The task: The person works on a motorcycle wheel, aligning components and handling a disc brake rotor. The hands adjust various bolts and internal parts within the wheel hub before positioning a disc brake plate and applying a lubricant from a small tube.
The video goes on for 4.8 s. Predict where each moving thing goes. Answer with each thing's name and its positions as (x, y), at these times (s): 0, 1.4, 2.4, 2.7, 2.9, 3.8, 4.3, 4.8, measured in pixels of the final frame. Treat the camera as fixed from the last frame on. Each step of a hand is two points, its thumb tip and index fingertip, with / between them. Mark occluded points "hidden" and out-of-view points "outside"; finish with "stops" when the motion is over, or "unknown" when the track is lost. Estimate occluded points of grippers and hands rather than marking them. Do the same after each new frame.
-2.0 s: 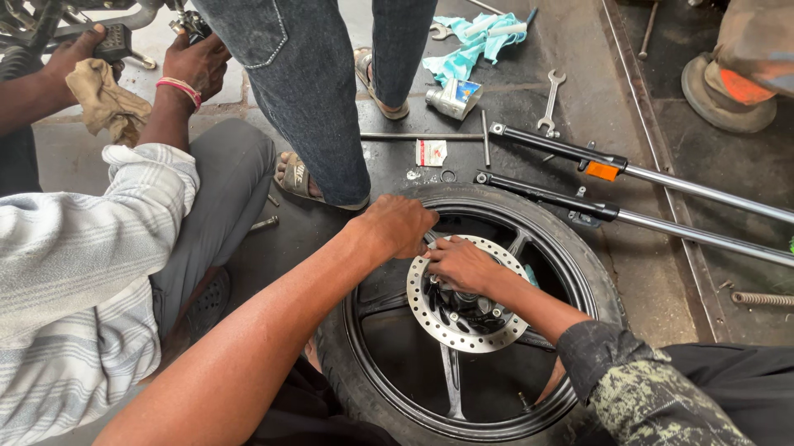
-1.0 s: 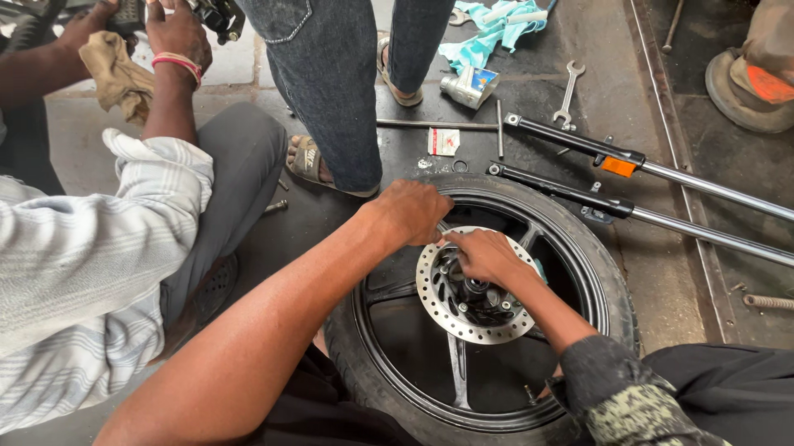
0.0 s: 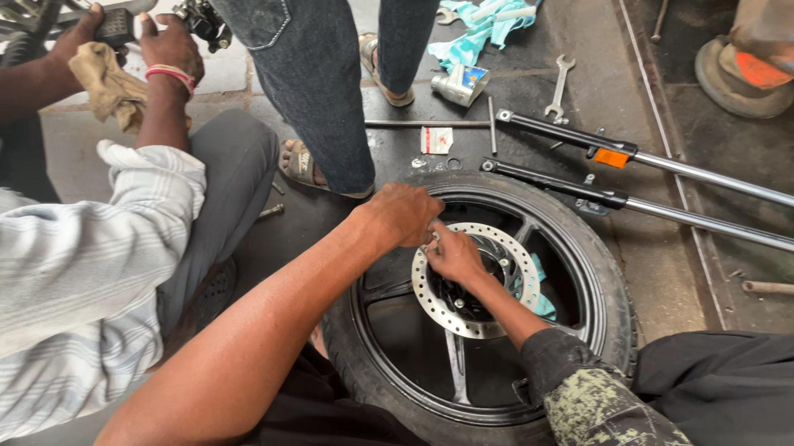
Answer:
small metal Allen key: (437, 243) (450, 278) (448, 282) (453, 295) (457, 306) (472, 301) (480, 297) (467, 353)
left hand: (429, 245)/(429, 217) (430, 254)/(425, 223) (432, 257)/(428, 225) (432, 257)/(428, 226) (433, 256)/(427, 227) (432, 257)/(428, 227) (429, 257)/(425, 226) (436, 262)/(431, 232)
right hand: (427, 248)/(429, 229) (471, 294)/(465, 290) (471, 308)/(465, 309) (464, 305)/(453, 296) (460, 313)/(473, 306) (435, 342)/(399, 325) (489, 294)/(475, 280) (468, 339)/(436, 300)

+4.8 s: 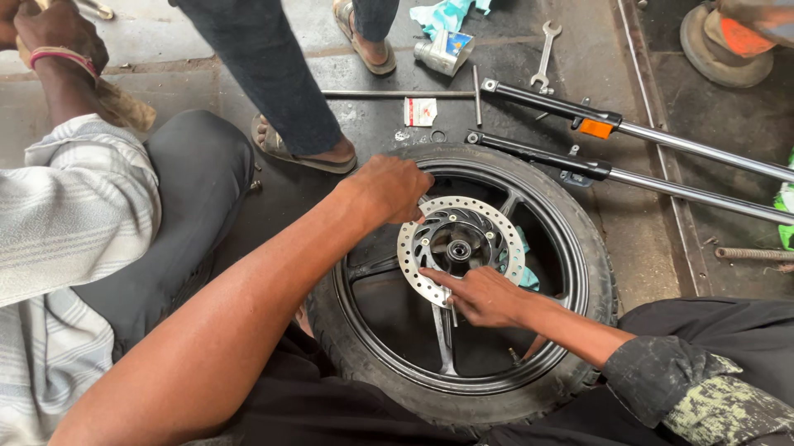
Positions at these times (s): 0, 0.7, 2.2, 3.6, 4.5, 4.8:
small metal Allen key: (453, 313) (444, 309) (444, 268) (457, 199) stops
right hand: (454, 300)/(421, 263) (444, 326)/(451, 306) (441, 275)/(454, 272) (457, 202)/(449, 196) stops

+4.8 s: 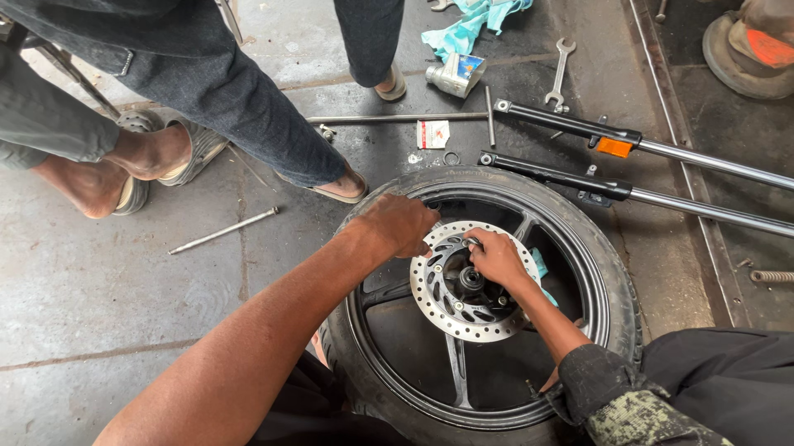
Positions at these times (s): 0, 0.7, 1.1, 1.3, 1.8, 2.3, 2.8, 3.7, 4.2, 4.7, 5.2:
small metal Allen key: (474, 243) (468, 242) (476, 246) (473, 242) (468, 238) (471, 235) (468, 238) (480, 242) (455, 257) (448, 256) (438, 259)
right hand: (473, 247)/(465, 239) (464, 248)/(458, 248) (464, 237)/(462, 245) (466, 230)/(464, 240) (468, 232)/(463, 234) (462, 219)/(474, 243) (463, 223)/(474, 245) (472, 244)/(469, 244) (448, 261)/(446, 256) (452, 259)/(445, 253) (442, 272)/(431, 260)

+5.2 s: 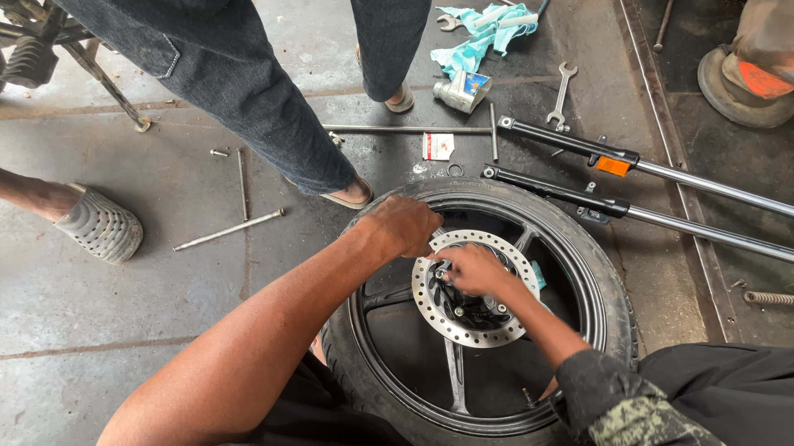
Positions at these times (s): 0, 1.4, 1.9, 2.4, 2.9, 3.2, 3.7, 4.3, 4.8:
small metal Allen key: (442, 265) (414, 293) (398, 298) (411, 299) (422, 299) (415, 300) hidden hidden hidden
left hand: (432, 263)/(428, 233) (421, 258)/(424, 240) (428, 266)/(423, 244) (417, 259)/(422, 240) (419, 262)/(419, 246) (412, 277)/(407, 257) (450, 271)/(429, 243) (435, 265)/(415, 253) (431, 262)/(416, 257)
right hand: (444, 278)/(434, 266) (398, 287)/(401, 286) (385, 298)/(389, 290) (408, 331)/(392, 295) (410, 305)/(419, 290) (410, 293)/(415, 284) (407, 293)/(401, 272) (413, 272)/(408, 258) (409, 273)/(412, 263)

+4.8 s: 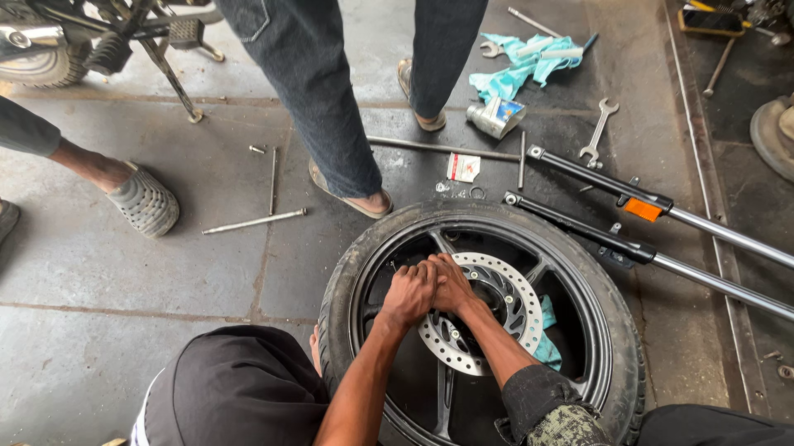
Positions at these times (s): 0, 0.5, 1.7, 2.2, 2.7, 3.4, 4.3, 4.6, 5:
small metal Allen key: hidden (452, 278) (514, 283) (511, 283) (515, 285) (515, 276) (515, 279) (512, 284) (502, 295)
left hand: (440, 278)/(427, 270) (447, 282)/(438, 277) (512, 289)/(509, 284) (510, 293)/(506, 289) (522, 294)/(514, 312) (509, 301)/(503, 296) (502, 306)/(499, 298) (503, 303)/(501, 295) (486, 301)/(489, 286)
right hand: (418, 285)/(423, 275) (451, 294)/(455, 261) (520, 272)/(519, 269) (517, 269)/(515, 266) (512, 269)/(514, 267) (506, 269)/(510, 266) (512, 271)/(513, 273) stops

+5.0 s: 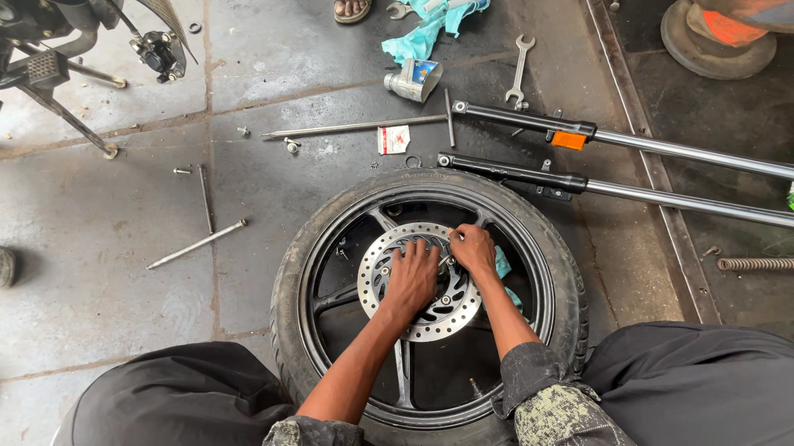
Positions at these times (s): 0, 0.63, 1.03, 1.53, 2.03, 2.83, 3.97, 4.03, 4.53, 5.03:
left hand: (428, 268)/(428, 253) (431, 266)/(414, 255) (429, 269)/(404, 250) (441, 283)/(398, 240) (438, 299)/(408, 234) (438, 300)/(396, 234) (427, 299)/(395, 234) stops
right hand: (450, 230)/(455, 233) (450, 230)/(455, 232) (451, 231)/(455, 231) (446, 231)/(455, 227) (420, 257)/(426, 228) (446, 295)/(405, 230) (433, 295)/(401, 231) stops

